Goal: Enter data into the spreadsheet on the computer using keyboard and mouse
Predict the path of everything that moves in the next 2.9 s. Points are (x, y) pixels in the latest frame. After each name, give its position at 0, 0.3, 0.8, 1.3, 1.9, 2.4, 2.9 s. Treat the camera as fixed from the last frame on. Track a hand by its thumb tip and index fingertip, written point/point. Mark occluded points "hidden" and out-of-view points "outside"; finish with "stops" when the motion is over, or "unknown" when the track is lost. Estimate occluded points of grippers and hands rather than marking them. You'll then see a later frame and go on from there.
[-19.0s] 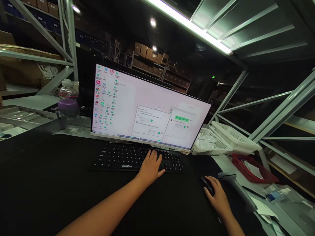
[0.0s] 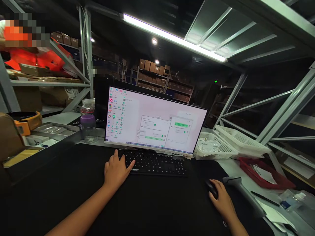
left hand: (132, 160)/(123, 156) (131, 161)/(123, 156) (131, 161)/(123, 156) (131, 161)/(123, 156) (131, 161)/(123, 156) (131, 161)/(123, 157) (131, 162)/(129, 158)

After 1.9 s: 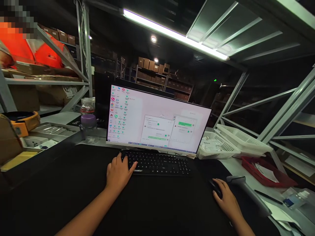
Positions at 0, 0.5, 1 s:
left hand: (134, 162)/(125, 156) (134, 161)/(125, 157) (134, 162)/(132, 158)

